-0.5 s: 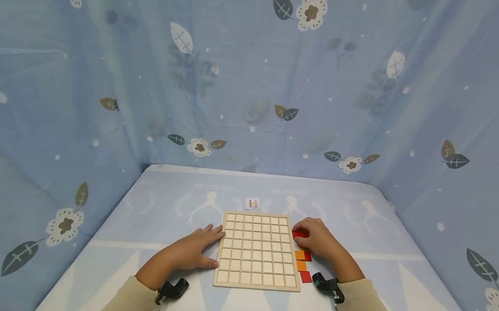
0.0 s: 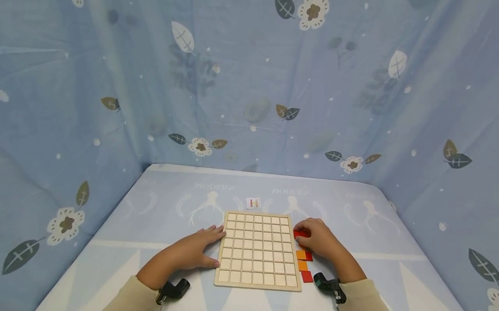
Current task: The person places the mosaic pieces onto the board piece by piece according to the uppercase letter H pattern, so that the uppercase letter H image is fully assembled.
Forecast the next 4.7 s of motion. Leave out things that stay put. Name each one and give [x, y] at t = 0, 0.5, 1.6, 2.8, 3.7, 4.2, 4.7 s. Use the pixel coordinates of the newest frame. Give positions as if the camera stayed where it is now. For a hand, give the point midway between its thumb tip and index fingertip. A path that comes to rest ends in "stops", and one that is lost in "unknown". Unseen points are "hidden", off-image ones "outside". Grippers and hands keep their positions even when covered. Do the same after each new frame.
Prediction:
red square tile: [298, 233] [297, 232] [271, 220] [250, 224] stops
right hand: [293, 235] [291, 233] [265, 222] [243, 227] [243, 224] [254, 222] [276, 227]

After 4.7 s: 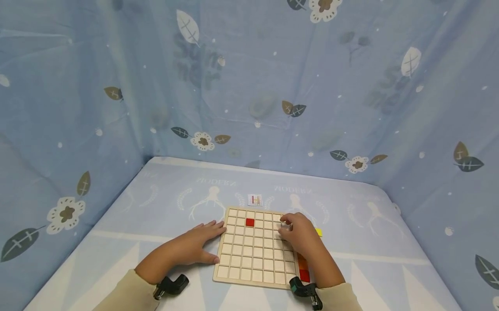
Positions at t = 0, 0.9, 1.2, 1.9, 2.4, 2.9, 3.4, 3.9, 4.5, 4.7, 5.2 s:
red square tile: [302, 233] [302, 233] [302, 233] [297, 227] [266, 224] [250, 228] stops
right hand: [277, 226] [298, 235] [298, 235] [291, 228] [261, 225] [245, 229] [245, 230] [244, 231] [255, 232] [265, 234] [289, 238]

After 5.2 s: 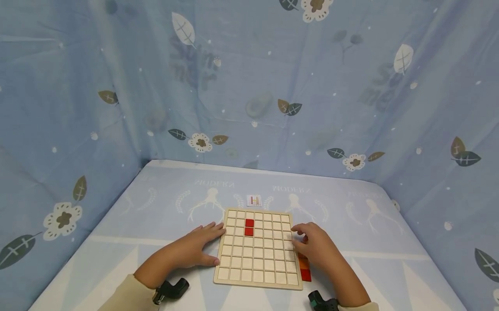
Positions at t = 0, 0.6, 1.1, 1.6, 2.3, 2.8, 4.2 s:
red square tile: [317, 247] [317, 247] [317, 247] [317, 246] [312, 238] [291, 233] [249, 239]
right hand: [289, 237] [311, 246] [311, 249] [312, 250] [308, 242] [287, 236] [244, 241]

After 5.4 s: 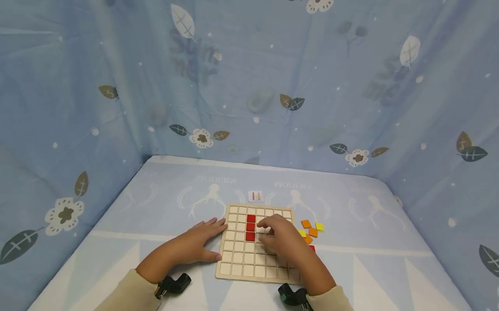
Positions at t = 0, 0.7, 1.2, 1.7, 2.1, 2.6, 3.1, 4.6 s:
red square tile: [313, 249] [313, 249] [313, 249] [312, 251] [311, 251] [313, 251] [311, 243] [252, 241]
right hand: [256, 234] [289, 237] [303, 250] [307, 254] [307, 254] [309, 255] [306, 245] [248, 244]

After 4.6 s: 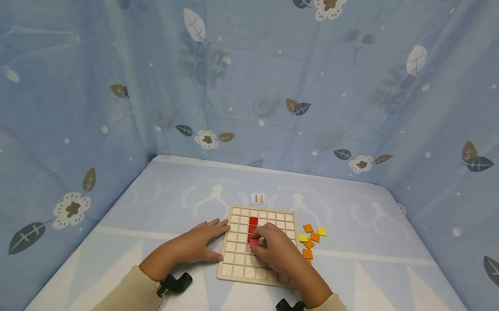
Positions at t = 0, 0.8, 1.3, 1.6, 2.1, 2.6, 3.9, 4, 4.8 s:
right hand: [250, 245] [249, 249] [247, 250] [248, 250] [270, 245] [297, 248] [308, 275] stops

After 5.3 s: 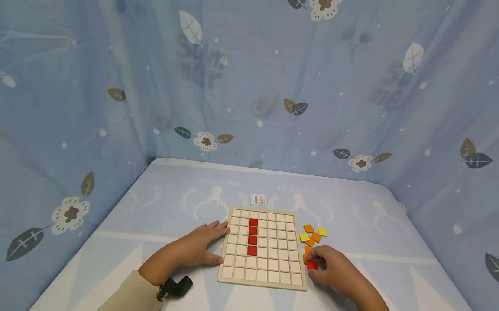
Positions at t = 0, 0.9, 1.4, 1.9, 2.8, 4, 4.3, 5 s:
red square tile: [312, 265] [274, 255] [256, 256] [252, 259] stops
right hand: [306, 269] [268, 259] [249, 260] [246, 263] [246, 264] [298, 237] stops

